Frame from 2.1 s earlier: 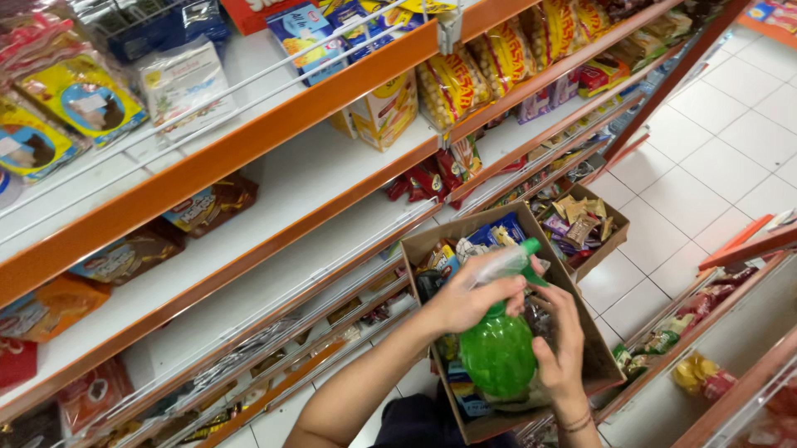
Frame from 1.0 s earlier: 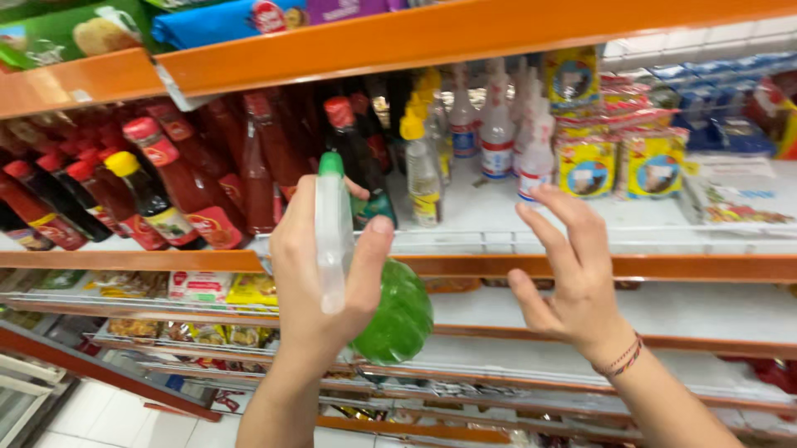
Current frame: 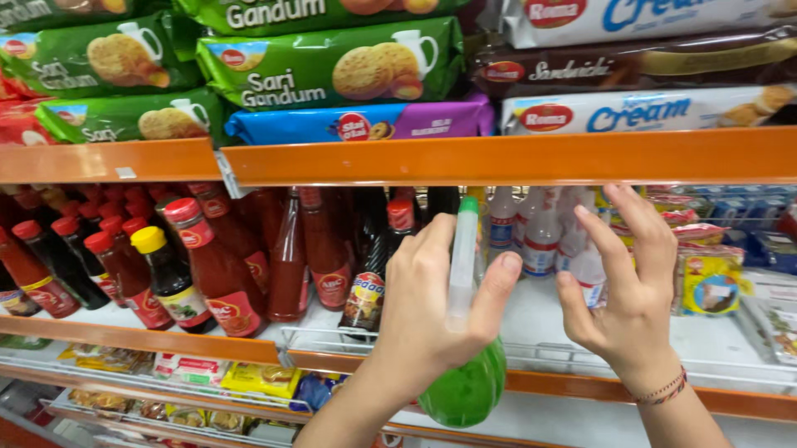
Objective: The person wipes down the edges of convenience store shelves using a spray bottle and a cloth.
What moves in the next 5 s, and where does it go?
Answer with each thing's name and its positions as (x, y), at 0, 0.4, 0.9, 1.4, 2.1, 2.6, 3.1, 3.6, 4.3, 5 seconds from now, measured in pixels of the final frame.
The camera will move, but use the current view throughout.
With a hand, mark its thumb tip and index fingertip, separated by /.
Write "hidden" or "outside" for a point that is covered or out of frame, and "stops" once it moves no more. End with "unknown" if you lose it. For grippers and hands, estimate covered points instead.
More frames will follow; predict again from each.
green spray bottle: (463, 355) (734, 388) outside outside outside outside outside outside (305, 428) outside
left hand: (512, 264)/(474, 254) (784, 286)/(726, 253) outside outside outside outside outside/(694, 427) (509, 405)/(480, 388) (322, 375)/(304, 365) outside/(402, 440)
right hand: (565, 270)/(581, 214) (722, 327)/(743, 272) outside outside outside outside outside outside/(475, 437) outside/(324, 402) outside

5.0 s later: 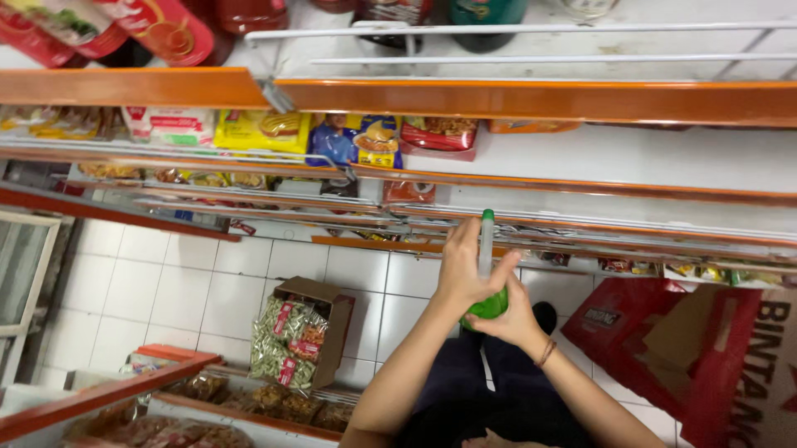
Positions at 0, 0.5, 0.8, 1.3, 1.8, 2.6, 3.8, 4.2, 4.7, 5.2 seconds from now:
green spray bottle: (488, 291) (648, 302) (769, 314) outside outside outside outside stops
left hand: (516, 255)/(487, 231) (737, 276)/(702, 241) outside outside outside outside outside outside outside outside
right hand: (470, 316)/(486, 276) (612, 316)/(647, 276) (717, 326)/(774, 285) outside outside outside outside outside outside outside

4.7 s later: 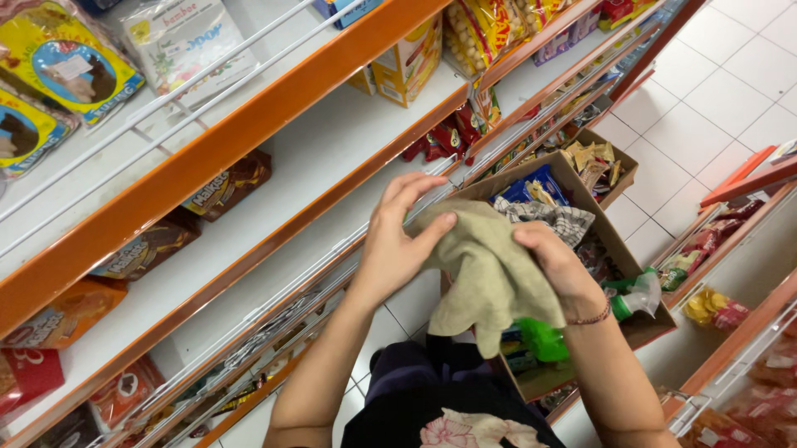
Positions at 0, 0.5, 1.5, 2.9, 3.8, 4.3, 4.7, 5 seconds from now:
olive-green cloth: (488, 274) (439, 285) hidden hidden hidden hidden hidden hidden
left hand: (448, 222)/(443, 191) (386, 275)/(414, 233) unknown
right hand: (515, 233)/(491, 248) (449, 234)/(416, 219) outside unknown

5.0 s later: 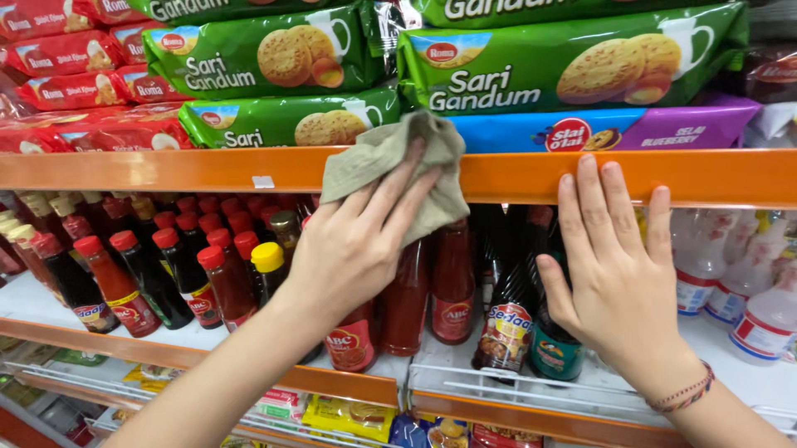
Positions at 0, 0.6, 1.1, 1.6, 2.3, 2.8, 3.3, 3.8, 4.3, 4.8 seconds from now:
olive-green cloth: (398, 178) (400, 179) (507, 184) (788, 173) outside outside outside outside outside outside
left hand: (390, 221)/(425, 160) (412, 233)/(425, 162) (531, 237)/(580, 176) (793, 235)/outside outside outside outside outside outside outside
right hand: (542, 258)/(566, 180) (521, 251)/(555, 179) (621, 269)/(663, 181) outside outside outside outside outside outside outside

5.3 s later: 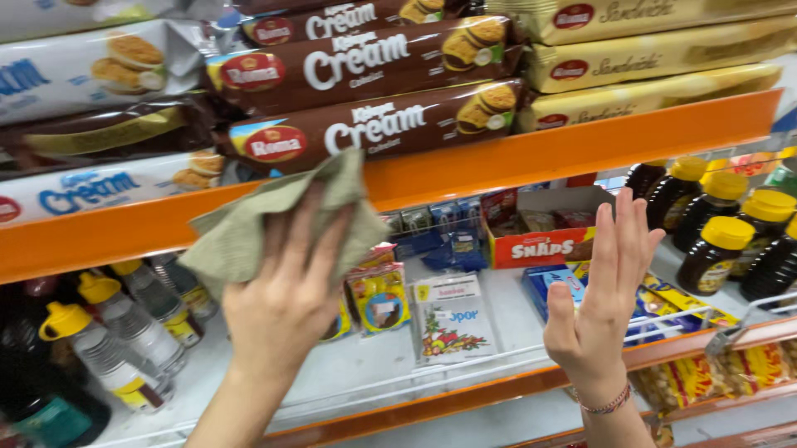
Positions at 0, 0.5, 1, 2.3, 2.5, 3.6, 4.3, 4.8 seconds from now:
olive-green cloth: (286, 230) (241, 219) outside outside outside outside outside outside
left hand: (323, 266)/(342, 207) (275, 256)/(286, 204) outside outside outside/(44, 447) outside outside outside
right hand: (559, 277)/(607, 204) (340, 321)/(361, 240) (184, 391)/(216, 307) outside outside outside outside outside

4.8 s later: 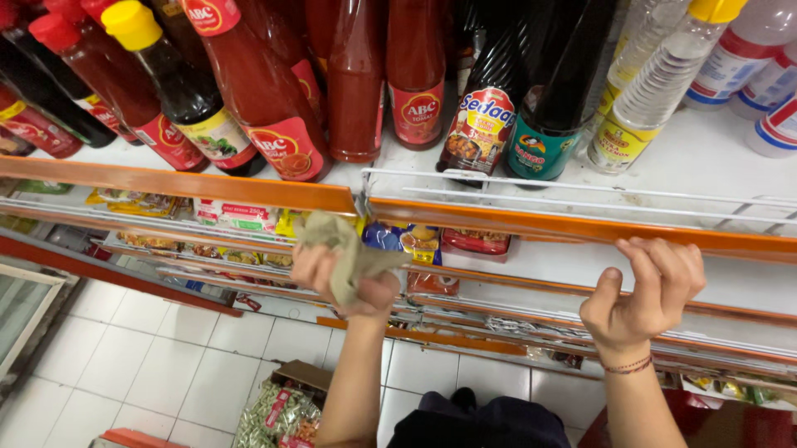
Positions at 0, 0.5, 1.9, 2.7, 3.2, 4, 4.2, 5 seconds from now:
olive-green cloth: (342, 255) (584, 253) (719, 257) outside outside outside outside outside
left hand: (362, 276)/(339, 251) (589, 278)/(613, 260) (766, 285)/outside outside outside outside outside outside
right hand: (613, 266)/(622, 243) (684, 286)/(702, 264) outside outside outside outside outside outside

